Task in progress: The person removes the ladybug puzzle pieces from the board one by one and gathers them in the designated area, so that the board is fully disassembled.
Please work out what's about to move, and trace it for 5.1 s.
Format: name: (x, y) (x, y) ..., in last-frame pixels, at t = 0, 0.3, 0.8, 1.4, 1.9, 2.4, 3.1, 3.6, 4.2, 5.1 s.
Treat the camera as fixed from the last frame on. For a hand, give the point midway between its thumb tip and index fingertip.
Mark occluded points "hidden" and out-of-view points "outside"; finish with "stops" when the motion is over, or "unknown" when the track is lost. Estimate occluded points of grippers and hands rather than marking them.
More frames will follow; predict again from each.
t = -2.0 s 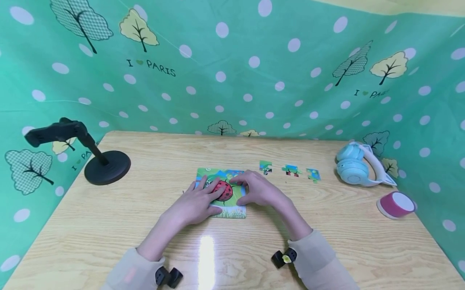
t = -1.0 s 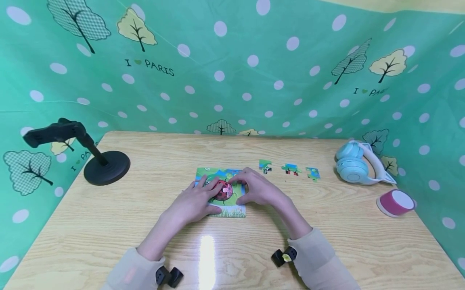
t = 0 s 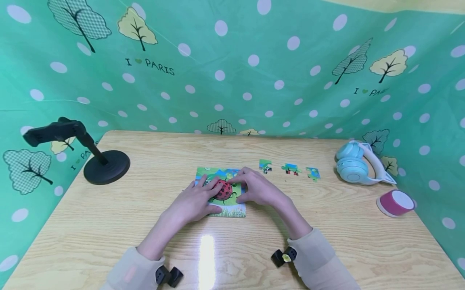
red and light-green edge puzzle piece: (235, 189) (235, 188) (236, 188) (254, 189) (280, 184) (299, 185) (314, 191) stops
right hand: (229, 193) (229, 192) (230, 191) (249, 192) (278, 186) (299, 186) (314, 193) (315, 194) (303, 175) (244, 161)

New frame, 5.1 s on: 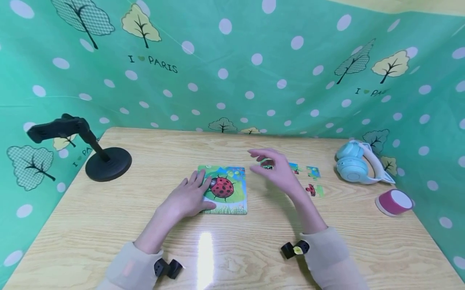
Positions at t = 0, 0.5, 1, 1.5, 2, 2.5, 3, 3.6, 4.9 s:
red black-spotted puzzle piece: (221, 188) (221, 188) (221, 188) (222, 188) (222, 187) (222, 186) (222, 186) (223, 185) (242, 185)
right hand: (247, 159) (220, 171) (218, 184) (219, 188) (219, 189) (219, 188) (219, 187) (220, 185) (241, 185)

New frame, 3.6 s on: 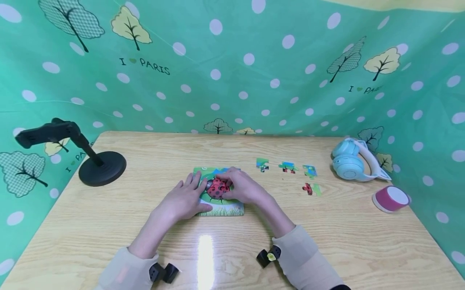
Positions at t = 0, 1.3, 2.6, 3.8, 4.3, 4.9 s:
red black-spotted puzzle piece: (219, 186) (238, 186) (286, 185) (291, 186) stops
right hand: (216, 187) (236, 186) (287, 183) (293, 182) (275, 165) (246, 160)

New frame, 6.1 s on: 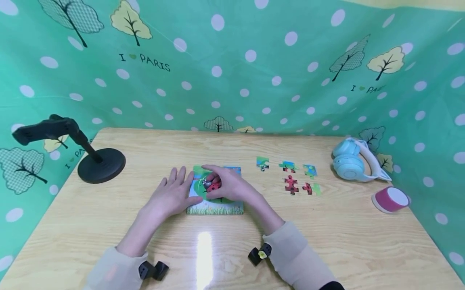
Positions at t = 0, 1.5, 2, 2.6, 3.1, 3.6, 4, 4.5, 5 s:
green puzzle piece with ladybug head: (203, 187) (203, 188) (203, 188) (204, 188) (204, 187) (204, 186) (206, 186) (233, 180) (258, 178)
right hand: (200, 183) (200, 189) (199, 192) (201, 187) (203, 185) (204, 186) (210, 184) (237, 179) (261, 176)

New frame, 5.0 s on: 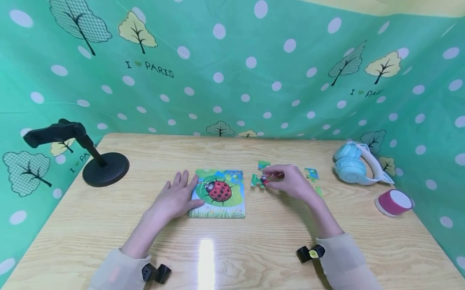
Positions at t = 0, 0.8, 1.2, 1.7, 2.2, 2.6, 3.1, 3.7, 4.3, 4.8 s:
right hand: (263, 179) (268, 180) (268, 181) (267, 177) (264, 176) (254, 180) (230, 196) (227, 203) (227, 207) (227, 209)

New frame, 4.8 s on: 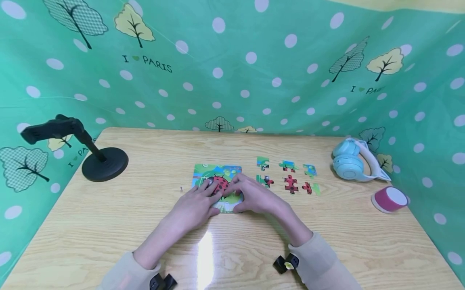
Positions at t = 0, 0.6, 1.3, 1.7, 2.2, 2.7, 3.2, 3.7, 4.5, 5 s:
green and white grass corner puzzle piece: (232, 202) (232, 202) (234, 200) (244, 196) (268, 192) (301, 199) (315, 204) stops
right hand: (225, 205) (225, 206) (229, 203) (240, 199) (266, 193) (300, 199) (313, 206) (316, 208) (296, 183) (261, 164)

